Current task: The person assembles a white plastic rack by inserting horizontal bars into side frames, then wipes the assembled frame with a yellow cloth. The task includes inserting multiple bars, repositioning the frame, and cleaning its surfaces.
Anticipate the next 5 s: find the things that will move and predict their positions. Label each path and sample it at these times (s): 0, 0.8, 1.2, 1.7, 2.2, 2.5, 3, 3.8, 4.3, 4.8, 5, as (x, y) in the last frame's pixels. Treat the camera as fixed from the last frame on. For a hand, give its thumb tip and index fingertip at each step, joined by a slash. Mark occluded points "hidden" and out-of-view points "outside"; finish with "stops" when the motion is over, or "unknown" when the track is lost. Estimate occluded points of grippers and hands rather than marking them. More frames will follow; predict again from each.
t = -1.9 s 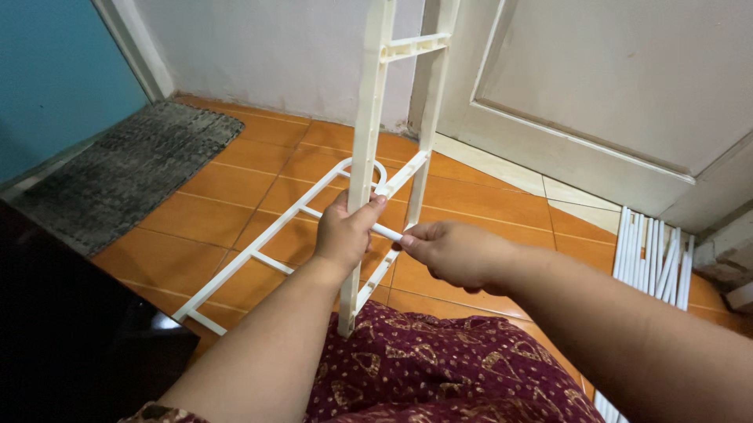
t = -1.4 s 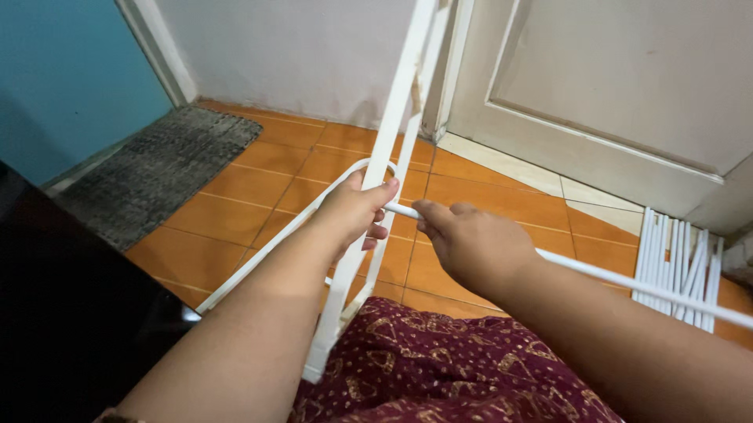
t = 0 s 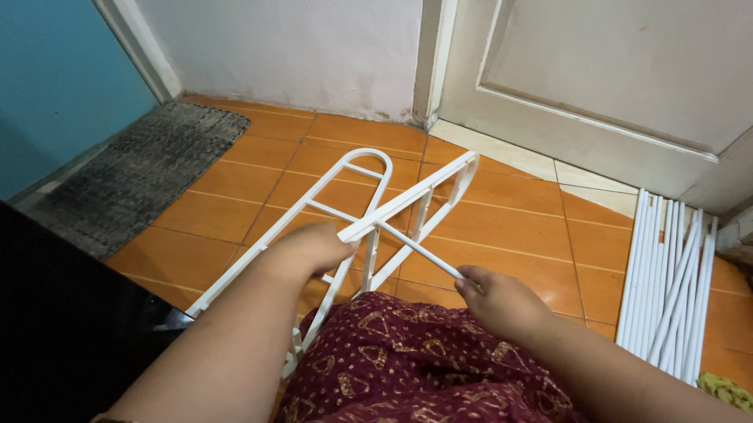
white plastic ladder-shaped side frame: (382, 235) (381, 240) (372, 240) (349, 234) (330, 210) (314, 177) (304, 209) (298, 227) (307, 228) stops
white plastic rod: (459, 276) (429, 286) (434, 292) (420, 306) (442, 273) (618, 170) (584, 277) (592, 334) (666, 330) (676, 346) (676, 346)
left hand: (354, 245)/(331, 260) (356, 241)/(346, 240) (343, 246)/(332, 251) (322, 242)/(310, 246) (302, 206)/(287, 208) (306, 195)/(307, 183) (314, 237)/(317, 215) (293, 280)/(291, 266) (433, 301)/(431, 279) (472, 323)/(470, 305) (508, 342)/(512, 325)
right hand: (457, 282)/(461, 270) (433, 289)/(439, 315) (433, 297)/(435, 295) (426, 304)/(433, 340) (449, 275)/(432, 294) (615, 114)/(584, 137) (586, 304)/(566, 301) (587, 347)/(592, 332) (650, 360)/(680, 338) (656, 387)/(661, 353) (659, 412)/(670, 377)

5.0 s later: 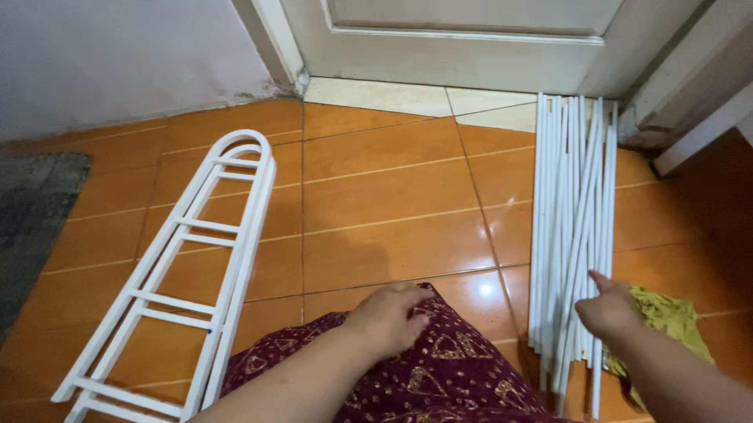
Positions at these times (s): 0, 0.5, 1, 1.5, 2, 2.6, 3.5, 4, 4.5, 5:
white plastic ladder-shaped side frame: (186, 264) (186, 264) (186, 264) (186, 264) (186, 264) (176, 277) (172, 282) (166, 263) (249, 180) (251, 248)
white plastic rod: (598, 247) (598, 247) (595, 239) (592, 222) (592, 222) hidden hidden hidden hidden hidden
yellow-green cloth: (665, 331) (665, 331) (665, 331) (665, 331) (649, 347) (531, 205) (246, 343) (244, 330) (102, 245) (296, 138)
left hand: (426, 320)/(429, 295) (462, 351)/(464, 328) (466, 354)/(468, 330) (465, 354)/(467, 329) (447, 349)/(446, 316) (233, 357)/(227, 347) (211, 401)/(215, 389) (163, 331)/(166, 321) (213, 303)/(208, 296) (170, 378)/(197, 334)
right hand: (591, 313)/(596, 272) (547, 421)/(545, 413) (564, 377)/(568, 381) (586, 353)/(598, 366) (646, 351)/(656, 360) (636, 165)/(614, 172) (405, 224)/(397, 232) (386, 215)/(378, 216) (181, 279)/(162, 239) (324, 144)/(329, 98)

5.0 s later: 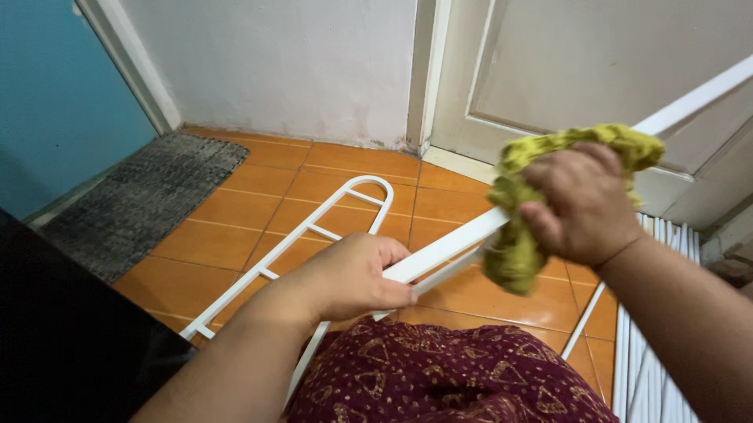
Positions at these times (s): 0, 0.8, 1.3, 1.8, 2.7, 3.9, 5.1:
white plastic ladder-shaped side frame: (465, 244) (452, 267) (425, 241) (433, 221) (392, 179) (392, 190) (549, 137)
yellow-green cloth: (553, 188) (526, 253) (653, 238) (615, 270) (620, 232) (643, 291) (715, 208)
left hand: (411, 300)/(413, 285) (458, 278)/(420, 275) (378, 251)/(342, 243) (379, 232)/(370, 221) (388, 227)/(379, 225) (370, 224)/(361, 227) (579, 202)/(574, 169)
right hand: (534, 198)/(533, 174) (480, 238)/(502, 216) (657, 192)/(683, 183) (515, 271)/(544, 240) (615, 233)/(638, 206) (648, 224)/(640, 209) outside/(734, 185)

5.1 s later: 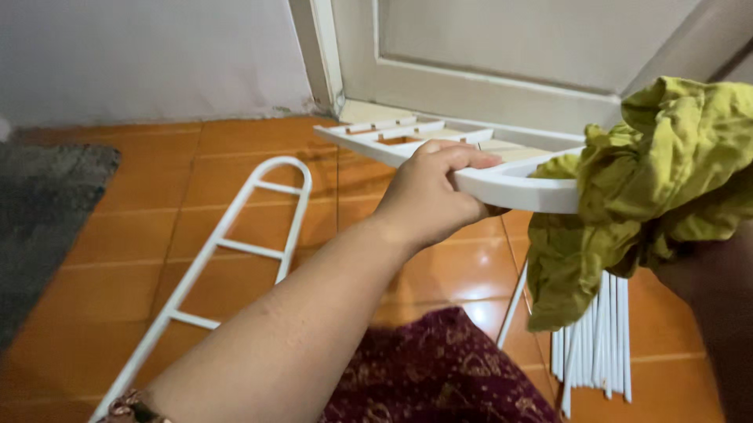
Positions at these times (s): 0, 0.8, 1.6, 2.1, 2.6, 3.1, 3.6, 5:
white plastic ladder-shaped side frame: (453, 153) (399, 10) outside outside outside outside outside outside
yellow-green cloth: (635, 188) outside outside outside outside outside (419, 71) outside
left hand: (500, 209)/(492, 168) outside outside outside outside outside outside outside
right hand: (685, 161)/(653, 168) outside outside outside outside outside (453, 10)/(438, 49) (417, 17)/outside

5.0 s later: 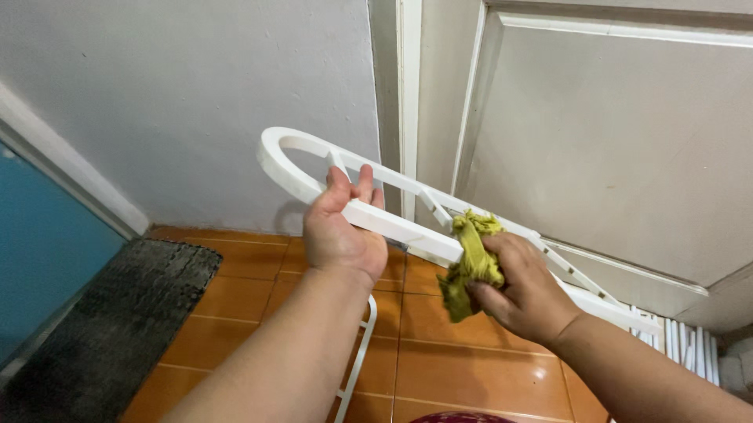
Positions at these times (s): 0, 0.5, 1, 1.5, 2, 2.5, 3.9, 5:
white plastic ladder-shaped side frame: (429, 223) (430, 204) (434, 199) (369, 205) (338, 172) (371, 153) (427, 184) (456, 198)
yellow-green cloth: (471, 263) (474, 250) (500, 264) (455, 252) (520, 241) (464, 285) (495, 260) (439, 312)
left hand: (334, 168)/(350, 168) (307, 148)/(320, 144) (409, 196)/(425, 211) (364, 195)/(369, 198) (343, 193)/(353, 230) (368, 189)/(375, 232) (360, 191)/(399, 203) (364, 193)/(414, 214)
right hand: (475, 285)/(481, 238) (479, 285)/(494, 238) (489, 276)/(500, 244) (491, 284)/(483, 241) (568, 197)/(553, 208) (455, 231)/(460, 217) (506, 207)/(493, 203) (422, 269)/(421, 252)

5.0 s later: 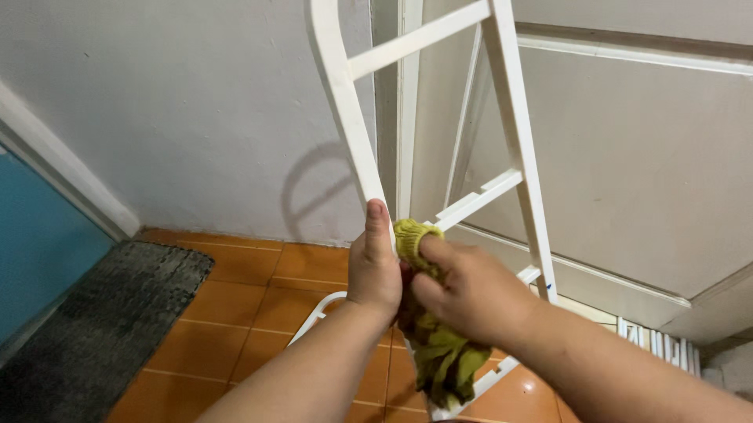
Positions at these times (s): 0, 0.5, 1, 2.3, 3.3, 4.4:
white plastic ladder-shaped side frame: (459, 211) (451, 227) (390, 169) (431, 178) (316, 126) (336, 173)
yellow-green cloth: (438, 323) (495, 255) (459, 329) (511, 221) (441, 266) (512, 264)
left hand: (370, 202)/(416, 225) (383, 208)/(424, 241) (283, 196)/(362, 203) (367, 207)/(382, 211) (404, 245)/(380, 224) (372, 231)/(353, 214)
right hand: (423, 280)/(422, 263) (498, 229)/(501, 211) (453, 307)/(456, 297) (580, 149)/(559, 157) (457, 254)/(475, 267) (522, 235)/(529, 224)

